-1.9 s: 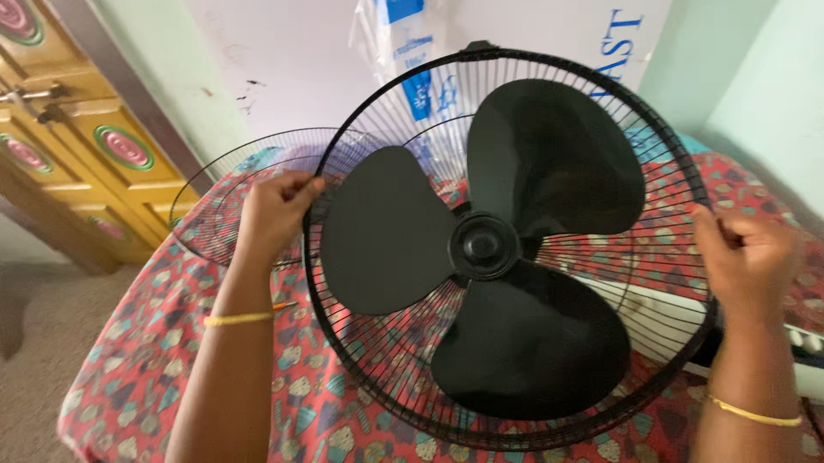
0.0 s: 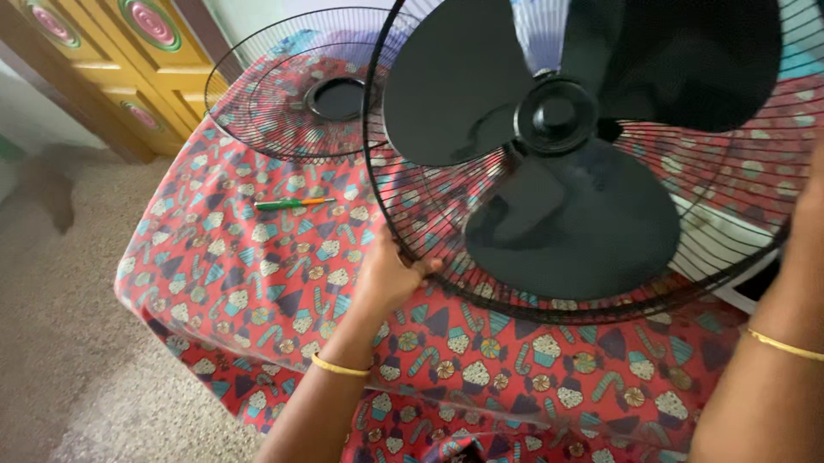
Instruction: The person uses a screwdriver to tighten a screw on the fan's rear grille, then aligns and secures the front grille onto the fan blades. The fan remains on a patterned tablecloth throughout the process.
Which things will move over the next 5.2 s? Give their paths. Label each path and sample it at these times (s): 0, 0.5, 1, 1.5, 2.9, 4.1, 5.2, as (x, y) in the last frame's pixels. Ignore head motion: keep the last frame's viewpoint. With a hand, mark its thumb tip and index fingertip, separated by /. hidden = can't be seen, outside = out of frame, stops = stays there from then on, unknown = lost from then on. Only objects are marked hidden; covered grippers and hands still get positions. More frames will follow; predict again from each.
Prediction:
black plastic grille rim ring: (772, 247) (789, 252) (791, 255) (785, 255) outside outside outside
left hand: (437, 261)/(407, 233) (471, 307)/(413, 255) (492, 328)/(414, 270) (498, 334)/(427, 284) (345, 65)/(381, 80) (321, 64)/(310, 40) (387, 117)/(390, 121)
right hand: outside/(806, 161) outside/(810, 159) outside/(808, 162) outside outside outside outside

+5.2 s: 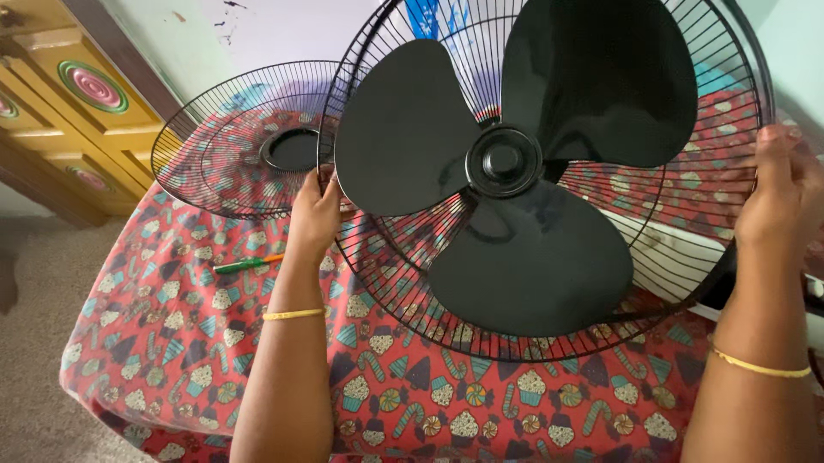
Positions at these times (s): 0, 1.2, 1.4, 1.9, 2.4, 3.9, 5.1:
black plastic grille rim ring: (762, 84) (744, 118) (731, 154) (737, 228) (684, 231) (733, 196) (749, 199)
left hand: (340, 167)/(343, 168) (359, 216)/(345, 245) (360, 233)/(358, 246) (418, 347)/(373, 277) (425, 350)/(384, 301) (350, 38)/(342, 52) outside
right hand: (771, 146)/(747, 162) (755, 155)/(719, 176) (746, 193)/(731, 197) (672, 309)/(692, 307) (645, 324)/(651, 312) (631, 322)/(646, 311) (635, 330)/(650, 313)

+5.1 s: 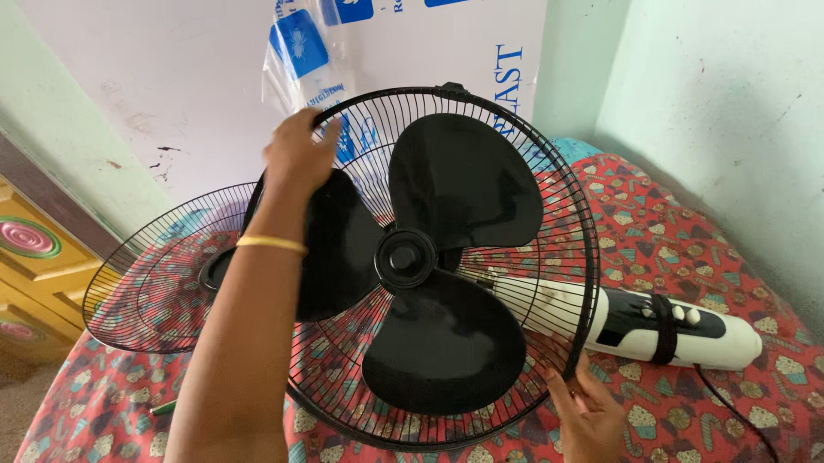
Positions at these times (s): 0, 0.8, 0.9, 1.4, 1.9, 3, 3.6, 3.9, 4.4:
black plastic grille rim ring: (592, 251) (581, 278) (579, 283) (594, 267) (591, 240) (578, 237) (589, 246) (592, 256) (560, 275)
left hand: (336, 120)/(320, 114) (450, 97)/(443, 92) (436, 91)/(437, 94) (444, 85)/(443, 96) (352, 93)/(345, 101) (262, 181)/(269, 173) (252, 228)/(253, 219) (246, 266)/(248, 255) (253, 279)/(253, 280)
right hand: (556, 376)/(568, 356) (549, 373)/(557, 350) (562, 374)/(581, 346) (564, 156)/(575, 139) (546, 150)/(544, 130) (546, 156)/(556, 147) (566, 166)/(572, 169) (570, 170)/(575, 172) (556, 183)/(571, 178)

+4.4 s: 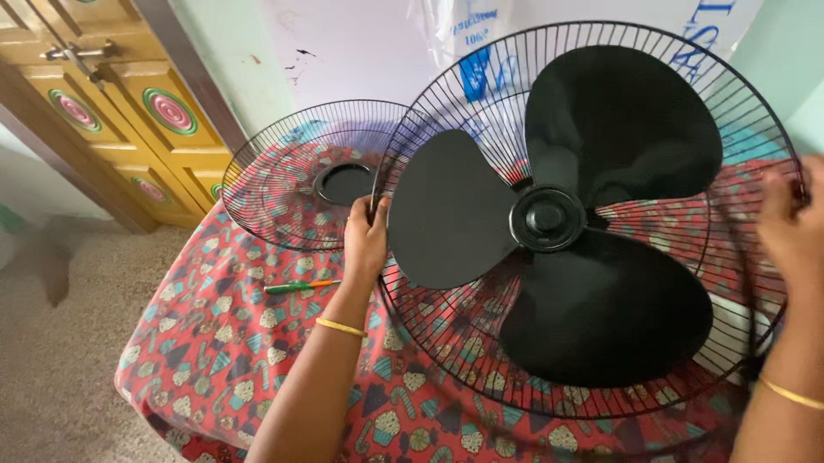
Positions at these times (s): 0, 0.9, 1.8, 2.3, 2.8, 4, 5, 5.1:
black plastic grille rim ring: (749, 283) (803, 156) (800, 291) (796, 289) (801, 289) (788, 324) (810, 178) (809, 178)
left hand: (383, 197)/(379, 198) (381, 164)/(386, 147) (574, 15)/(535, 43) (539, 17)/(518, 37) (522, 28)/(509, 45) (517, 35)/(501, 49) (451, 108)/(423, 107) (452, 109)/(420, 109)
right hand: (769, 174)/(793, 173) (805, 192)/outside (812, 201)/outside (813, 204)/(821, 201) (822, 208)/(816, 206) (822, 204)/outside outside outside

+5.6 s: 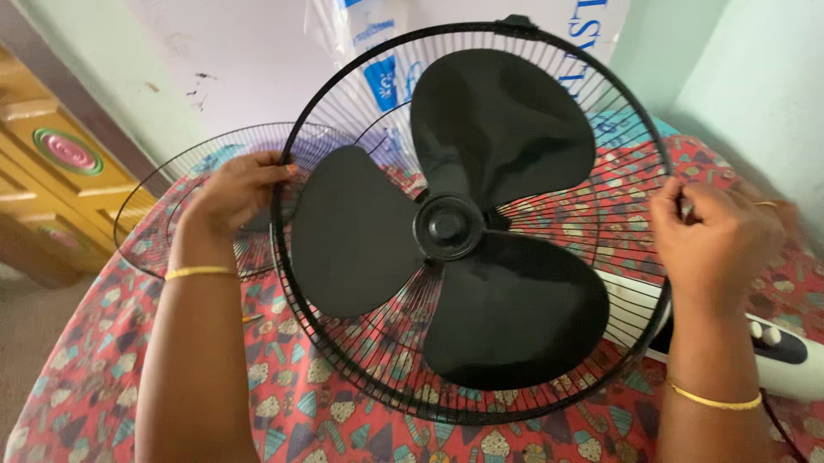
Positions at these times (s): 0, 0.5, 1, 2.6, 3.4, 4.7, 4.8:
black plastic grille rim ring: (663, 154) (663, 152) (668, 155) (650, 317) (662, 253) (653, 262) (653, 257)
left hand: (294, 167)/(300, 167) (303, 180)/(288, 164) (292, 220)/(278, 216) (352, 347)/(323, 327) (374, 404)/(346, 373) (402, 421)/(336, 378) (400, 420)/(343, 380)
right hand: (688, 196)/(687, 225) (692, 198)/(694, 226) (691, 204)/(691, 225) (663, 248)/(670, 258) (549, 394)/(594, 376) (517, 413)/(548, 403) (519, 414)/(546, 399)

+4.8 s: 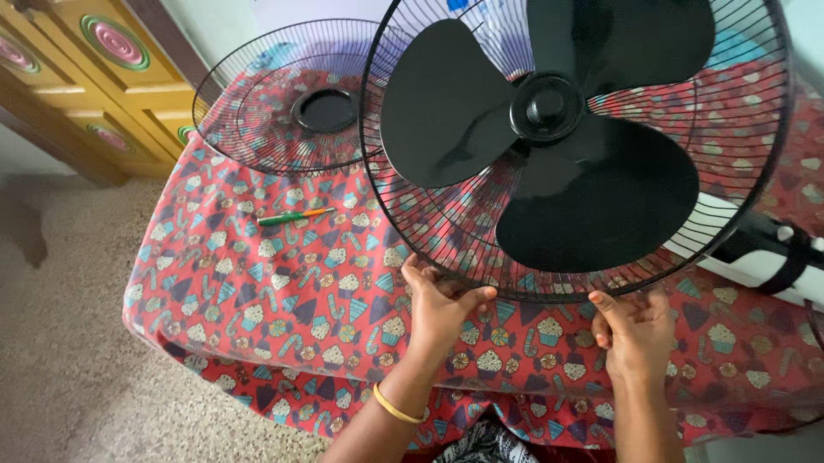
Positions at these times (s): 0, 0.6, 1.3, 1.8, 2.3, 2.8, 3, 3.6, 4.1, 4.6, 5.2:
black-bladed fan with white base: (547, 107) (555, 99) (552, 103) (552, 101) (550, 104) (563, 97) (560, 100) (558, 102) (552, 107) (558, 90) (595, 53)
black plastic grille rim ring: (780, 141) (796, 130) (793, 133) (791, 138) (781, 135) (792, 169) (775, 181) (769, 189) (773, 182) (778, 153) (785, 132)
left hand: (484, 287)/(426, 255) (495, 282)/(471, 259) (489, 266)/(466, 266) (443, 261)/(428, 252) (469, 273)/(435, 252) (524, 282)/(510, 283) (520, 284)/(504, 280) (522, 285)/(499, 269) (521, 279)/(487, 265) (529, 287)/(487, 254) (525, 204)/(500, 175)
right hand: (595, 291)/(620, 282) (599, 288)/(622, 286) (597, 289)/(618, 293) (601, 287)/(628, 295) (603, 288)/(621, 290) (604, 289)/(618, 287) (599, 288)/(613, 293) (602, 287)/(613, 303) (611, 281)/(615, 310) (615, 268)/(612, 292) (667, 216)/(660, 227)

